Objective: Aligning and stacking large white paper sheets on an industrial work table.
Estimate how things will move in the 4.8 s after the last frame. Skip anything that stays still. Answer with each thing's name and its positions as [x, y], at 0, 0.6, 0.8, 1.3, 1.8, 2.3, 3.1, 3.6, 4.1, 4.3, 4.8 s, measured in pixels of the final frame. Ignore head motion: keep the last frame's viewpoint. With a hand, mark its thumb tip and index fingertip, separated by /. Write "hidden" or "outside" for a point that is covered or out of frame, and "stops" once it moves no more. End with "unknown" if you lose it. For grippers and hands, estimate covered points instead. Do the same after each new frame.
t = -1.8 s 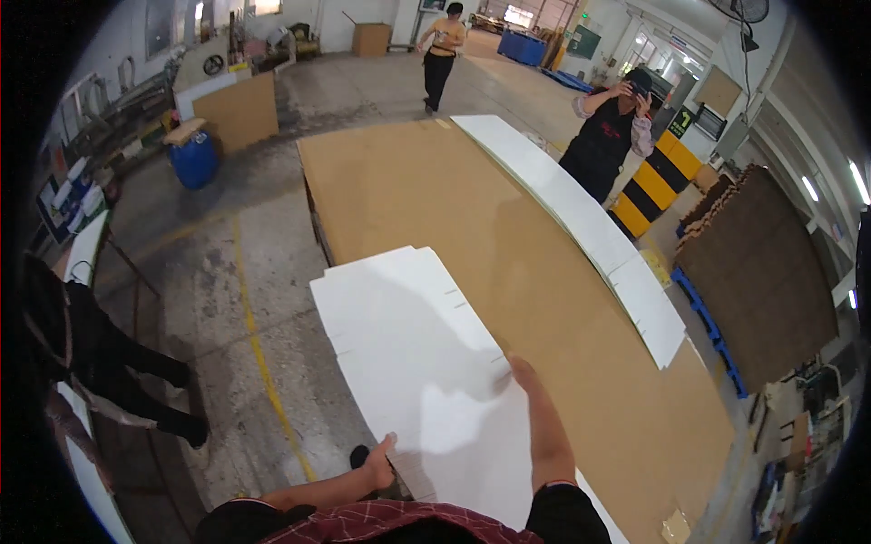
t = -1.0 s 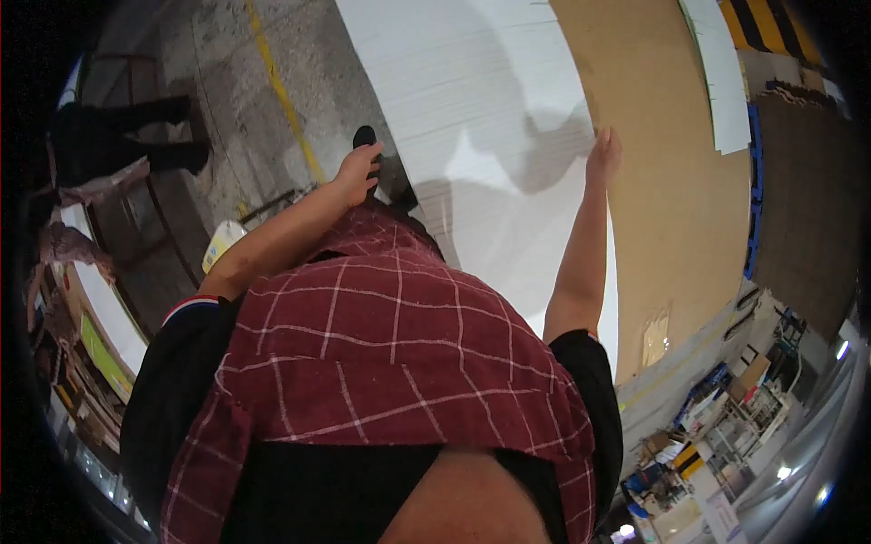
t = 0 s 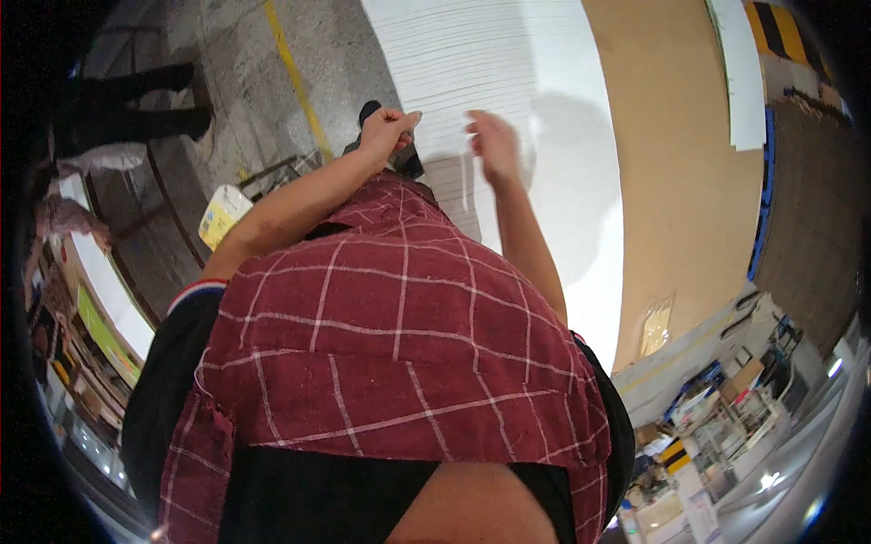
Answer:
fanned stack of white cardboard sheets: [524, 143] [517, 147] [515, 140] [515, 139] [516, 142] [515, 147] [510, 146] [505, 148] [511, 151] [506, 146] [515, 137]
left hand: [416, 120]/[405, 118] [408, 115]/[396, 108] [413, 116]/[402, 114] [410, 117]/[407, 120] [406, 101]/[408, 107] [419, 95]/[413, 101] [416, 101]/[421, 107] [420, 107]/[422, 114] [415, 106]/[415, 114] [409, 101]/[410, 108] [401, 109]/[397, 108]
right hand: [479, 115]/[471, 115] [425, 114]/[416, 119] [425, 120]/[414, 124] [436, 99]/[419, 113] [435, 96]/[416, 114] [424, 111]/[413, 113] [435, 100]/[417, 110] [430, 112]/[418, 121] [435, 108]/[421, 111] [427, 101]/[412, 114] [465, 122]/[454, 126]

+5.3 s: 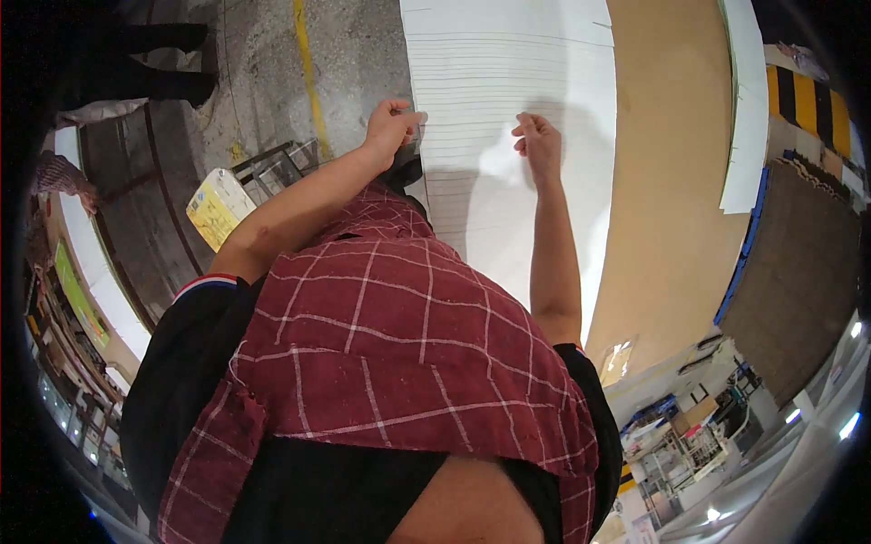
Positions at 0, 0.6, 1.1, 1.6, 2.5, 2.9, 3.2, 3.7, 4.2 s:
fanned stack of white cardboard sheets: [510, 150] [513, 150] [513, 149] [513, 143] [513, 137] [512, 135] [515, 132] [514, 124] [519, 69]
left hand: [419, 114]/[406, 106] [428, 117]/[416, 117] [426, 109]/[420, 116] [431, 108]/[419, 114] [428, 94]/[417, 106] [428, 96]/[414, 86] [423, 92]/[408, 90] [423, 77]/[415, 91] [445, 90]/[432, 91]
right hand: [525, 116]/[518, 120] [549, 103]/[596, 98] [537, 100]/[590, 95] [539, 96]/[590, 94] [539, 91]/[591, 91] [539, 88]/[590, 89] [544, 86]/[596, 86] [541, 78]/[592, 79] [563, 89]/[605, 89]

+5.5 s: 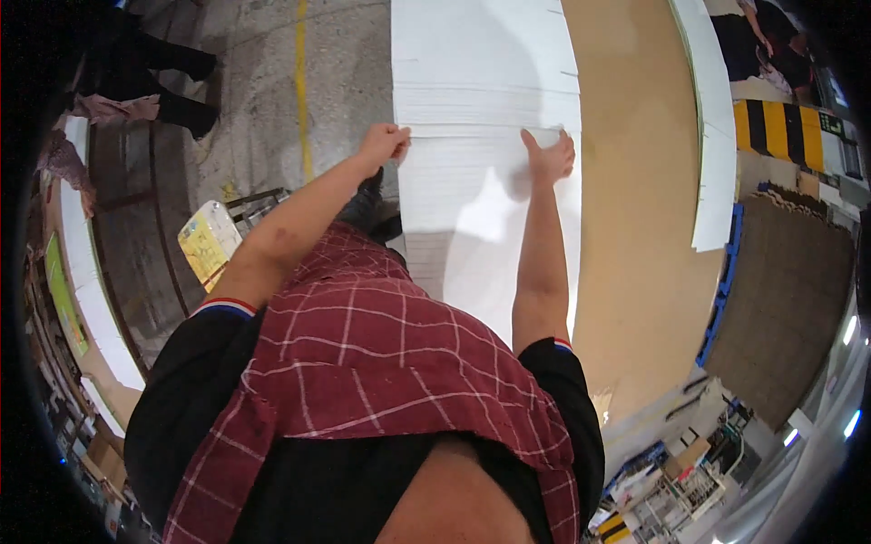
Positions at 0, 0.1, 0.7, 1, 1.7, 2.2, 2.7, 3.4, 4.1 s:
left hand: [408, 130]/[405, 143] [411, 131]/[408, 145] [414, 137]/[409, 132] [413, 134]/[404, 139] [411, 130]/[401, 140] [408, 119]/[400, 136] [407, 119]/[403, 136] [426, 132]/[395, 121] [428, 132]/[398, 121]
right hand: [523, 134]/[565, 132] [523, 137]/[566, 135] [524, 134]/[570, 130] [528, 134]/[573, 130] [564, 129]/[587, 136] [581, 127]/[575, 133] [580, 128]/[573, 134] unknown

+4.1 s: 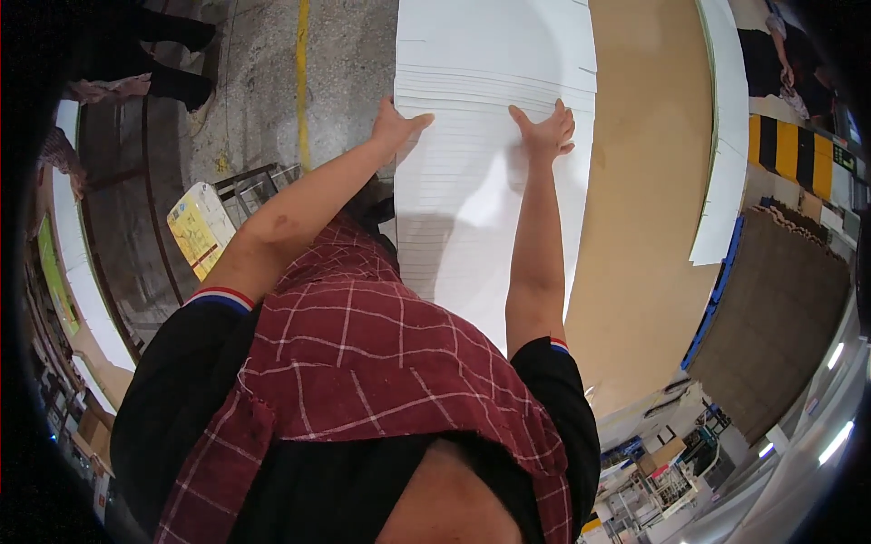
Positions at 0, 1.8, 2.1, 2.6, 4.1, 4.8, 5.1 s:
fanned stack of white cardboard sheets: [490, 152] [487, 159] [492, 160] [492, 152] [489, 144] [492, 134] [488, 131]
left hand: [430, 117]/[400, 103] [410, 97]/[403, 114] [407, 90]/[393, 94] [418, 95]/[392, 88] [432, 94]/[402, 72] [436, 100]/[409, 80] [427, 89]/[390, 69]
right hand: [512, 109]/[564, 104] [591, 127]/[586, 130] [606, 129]/[604, 137] [563, 106]/[597, 107] [524, 96]/[573, 94] unknown

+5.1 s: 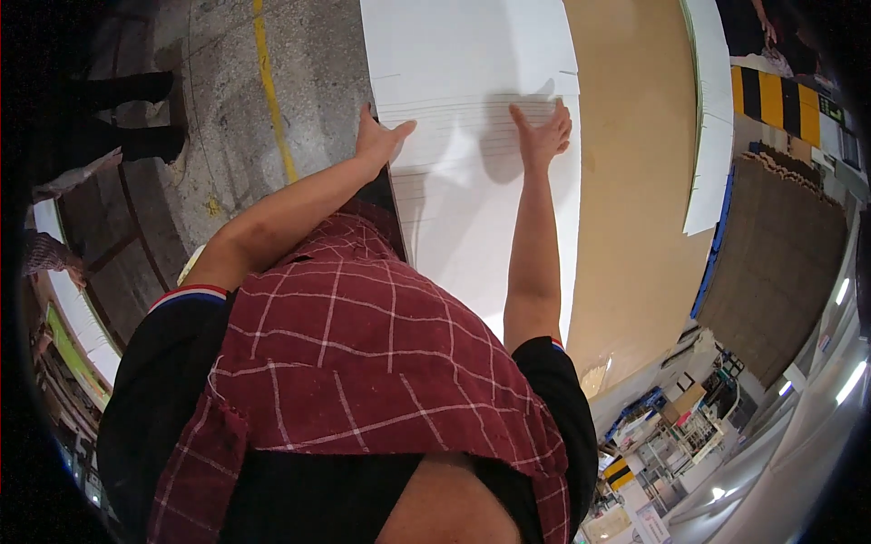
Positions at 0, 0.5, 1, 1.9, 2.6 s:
left hand: [413, 125]/[370, 105] [411, 125]/[372, 106] [414, 115]/[376, 90] [412, 107]/[368, 86] [413, 100]/[371, 83]
right hand: [511, 110]/[561, 104] [493, 108]/[546, 98] [485, 104]/[541, 94] [487, 96]/[543, 87] [485, 85]/[539, 76]

